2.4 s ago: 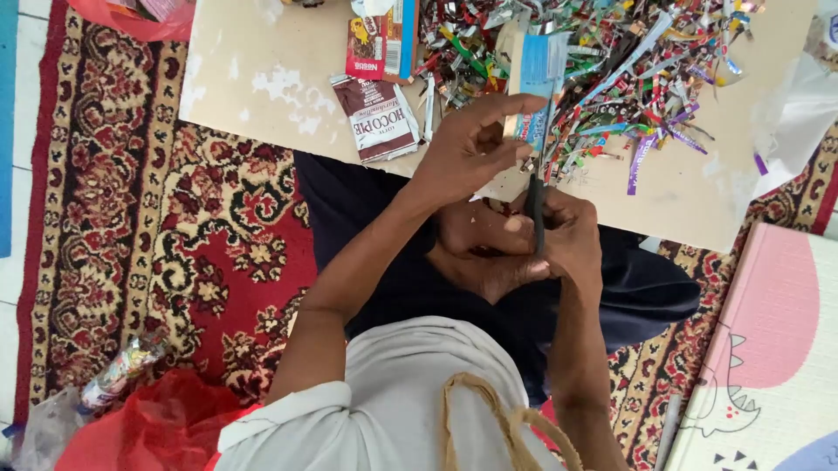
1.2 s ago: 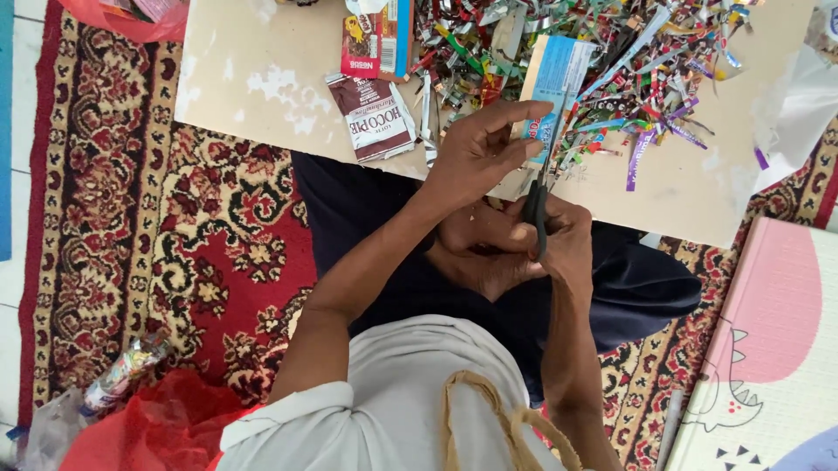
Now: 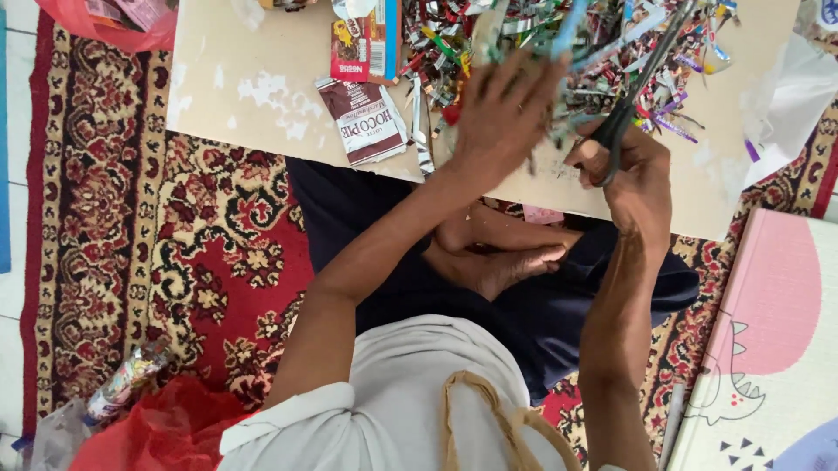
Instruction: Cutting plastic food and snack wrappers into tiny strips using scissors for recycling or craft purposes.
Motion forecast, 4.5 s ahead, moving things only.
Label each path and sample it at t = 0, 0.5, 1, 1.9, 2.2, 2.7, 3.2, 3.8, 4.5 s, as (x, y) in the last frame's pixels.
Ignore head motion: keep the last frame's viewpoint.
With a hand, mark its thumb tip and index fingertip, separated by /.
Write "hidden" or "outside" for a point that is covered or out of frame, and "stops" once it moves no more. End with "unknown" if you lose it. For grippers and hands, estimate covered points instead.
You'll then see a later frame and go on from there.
black-handled scissors: (623, 115) (661, 118) (563, 194) (536, 204) (535, 200) (533, 198) (525, 201) (524, 204) (529, 198)
light blue wrapper with cream edge: (563, 39) (573, 40) (530, 66) (549, 92) (552, 95) (545, 113) (533, 122) (526, 128) (531, 140)
left hand: (541, 120)/(560, 57) (562, 153)/(570, 58) (521, 125)/(526, 87) (529, 148)/(538, 114) (534, 149)/(543, 112) (527, 157)/(534, 125) (517, 164)/(531, 133) (517, 162)/(526, 133) (517, 170)/(527, 147)
right hand: (584, 141)/(578, 131) (600, 142)/(612, 125) (529, 230)/(539, 208) (507, 242)/(523, 246) (502, 237)/(522, 248) (500, 232)/(524, 252) (493, 232)/(505, 242) (484, 254)/(502, 254) (494, 232)/(507, 238)

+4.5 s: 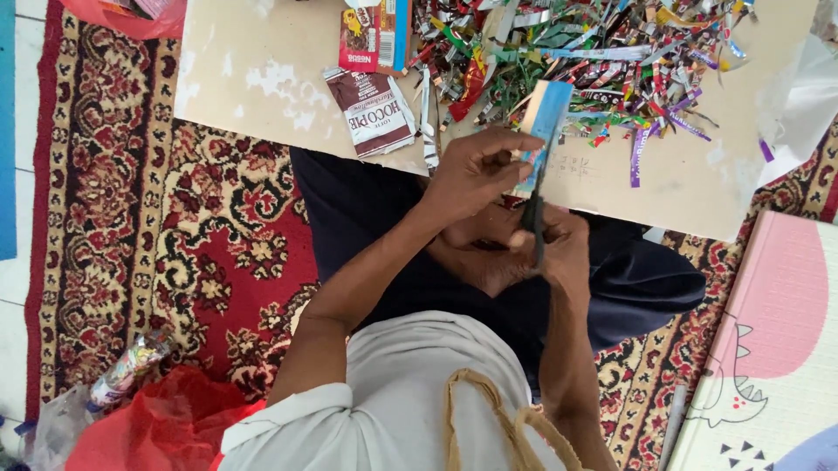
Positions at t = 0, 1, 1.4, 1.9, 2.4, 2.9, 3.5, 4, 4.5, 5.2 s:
black-handled scissors: (537, 194) (529, 197) (532, 194) (532, 195) (534, 191) (535, 190) (623, 100) (523, 190) (526, 190) (535, 182)
light blue wrapper with cream edge: (542, 133) (526, 61) (536, 67) (539, 74) (546, 83) (551, 95) (538, 122) (524, 62) (536, 71) (554, 90)
left hand: (527, 164)/(538, 141) (521, 128)/(521, 73) (525, 135)/(529, 82) (528, 141)/(535, 88) (526, 151)/(532, 104) (530, 155)/(540, 113) (513, 176)/(533, 140) (516, 131)/(517, 77) (519, 140)/(524, 89) (528, 151)/(540, 112)
right hand: (501, 227)/(514, 233) (497, 243)/(526, 242) (502, 236)/(522, 241) (500, 241)/(526, 241) (501, 231)/(529, 245) (497, 226)/(516, 238) (574, 148)/(575, 140) (496, 231)/(531, 235) (496, 231)/(518, 237) (501, 221)/(512, 227)

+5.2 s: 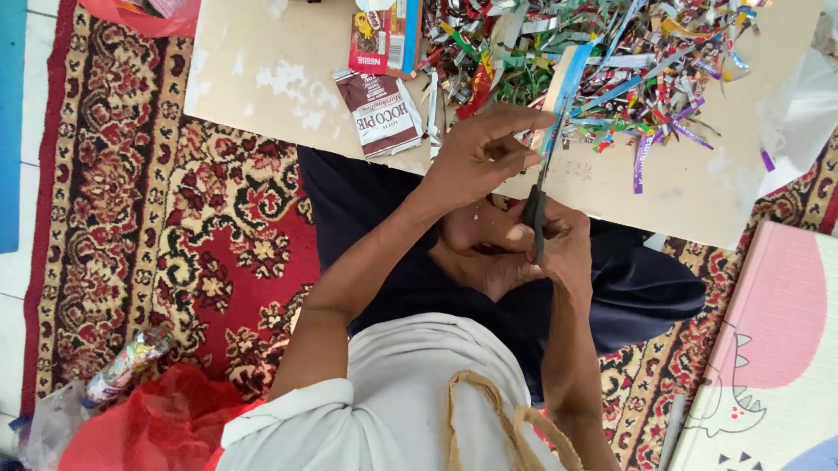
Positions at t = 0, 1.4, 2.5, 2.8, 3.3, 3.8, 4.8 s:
black-handled scissors: (540, 187) (526, 198) (527, 198) (528, 197) (536, 188) (546, 186) (520, 200)
light blue wrapper with cream edge: (560, 97) (532, 88) (538, 85) (546, 87) (549, 111) (525, 80) (529, 80)
left hand: (534, 155)/(546, 117) (522, 145)/(521, 126) (518, 135)/(522, 119) (524, 139)/(526, 123) (528, 158)/(530, 145) (514, 134)/(513, 115) (509, 139)/(513, 124)
right hand: (505, 225)/(516, 230) (494, 246)/(511, 244) (498, 238)/(524, 251) (497, 236)/(524, 254) (501, 222)/(513, 232) (504, 234)/(518, 207) (498, 238)/(522, 255)

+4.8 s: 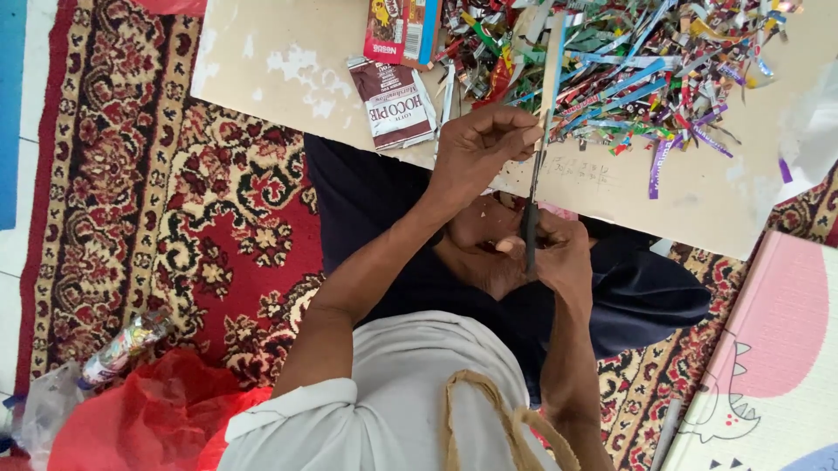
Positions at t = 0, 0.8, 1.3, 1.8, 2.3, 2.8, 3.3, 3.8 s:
black-handled scissors: (532, 199) (534, 189) (534, 192) (532, 189) (668, 97) (599, 126) (600, 124) (613, 118)
light blue wrapper with cream edge: (551, 76) (561, 78) (549, 84) (549, 89) (542, 121) hidden hidden hidden
red and blue Nestle wrapper: (401, 29) (401, 29) (401, 29) (401, 29) (401, 29) (401, 29) (411, 10) outside
left hand: (527, 136)/(531, 121) (535, 140)/(540, 127) (532, 129)/(538, 132) (529, 134)/(531, 143) (534, 142)/(524, 157) (468, 89)/(475, 69) (400, 15)/outside (456, 102)/outside
right hand: (507, 237)/(530, 255) (501, 223)/(533, 249) (500, 231)/(526, 248) (501, 233)/(523, 241) (632, 143)/(605, 131) (577, 185)/(625, 101) (557, 171)/(567, 149) (584, 166)/(573, 160)

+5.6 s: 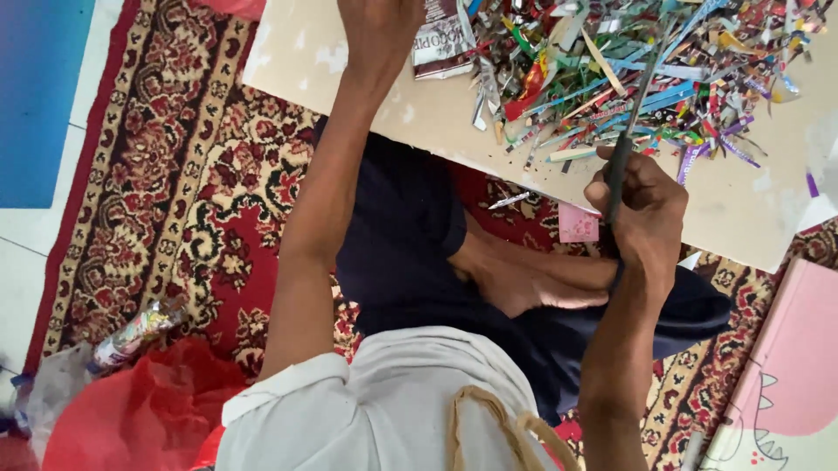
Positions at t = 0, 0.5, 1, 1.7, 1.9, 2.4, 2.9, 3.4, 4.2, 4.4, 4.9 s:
black-handled scissors: (626, 137) (654, 139) (630, 125) (671, 145) (674, 162) (683, 194) (627, 196) (597, 219) (596, 217) (604, 212) (616, 200)
red Kapal Api coffee sachet: hidden hidden outside (578, 123) (582, 135) (602, 153) (590, 107) (601, 99) (607, 107) (614, 118) (620, 133)
left hand: (441, 14)/outside outside outside (559, 64)/(564, 60) (564, 76)/(563, 99) (565, 108)/(577, 89) (605, 165)/(600, 108) (605, 156)/(612, 102) (610, 168)/(623, 111) (612, 178)/(628, 122) (620, 181)/(641, 136)
right hand: (589, 183)/(602, 154) (619, 180)/(613, 167) (586, 168)/(593, 166) (591, 164)/(616, 157) (600, 169)/(627, 163) (611, 197)/(633, 191) (575, 219)/(584, 204) (557, 254)/(569, 234) (555, 248)/(567, 242) (563, 245)/(570, 233) (577, 224)/(582, 220)

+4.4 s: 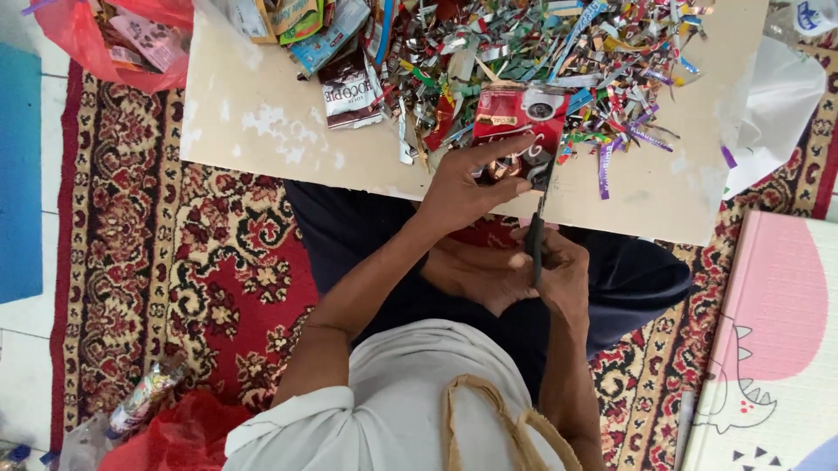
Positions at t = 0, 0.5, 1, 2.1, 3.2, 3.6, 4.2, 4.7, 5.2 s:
black-handled scissors: (540, 215) (548, 201) (553, 166) (520, 214) (540, 197) (599, 135) (530, 201) (535, 201) (538, 192)
red Kapal Api coffee sachet: (519, 135) (526, 149) (515, 142) (490, 95) (518, 137) (501, 142) (506, 90) (515, 91) (524, 100)
left hand: (530, 189)/(531, 137) (536, 193)/(545, 149) (521, 185)/(535, 151) (511, 151)/(512, 111) (528, 188)/(537, 145) (512, 194)/(523, 159) (524, 144)/(525, 108) (531, 146)/(535, 109) (535, 157)/(540, 119)
right hand: (507, 253)/(514, 238) (516, 231)/(522, 224) (523, 197)/(529, 204) (496, 258)/(502, 244) (506, 232)/(512, 224) (566, 176)/(556, 160) (503, 240)/(509, 222) (507, 236)/(511, 227) (508, 228)/(513, 224)

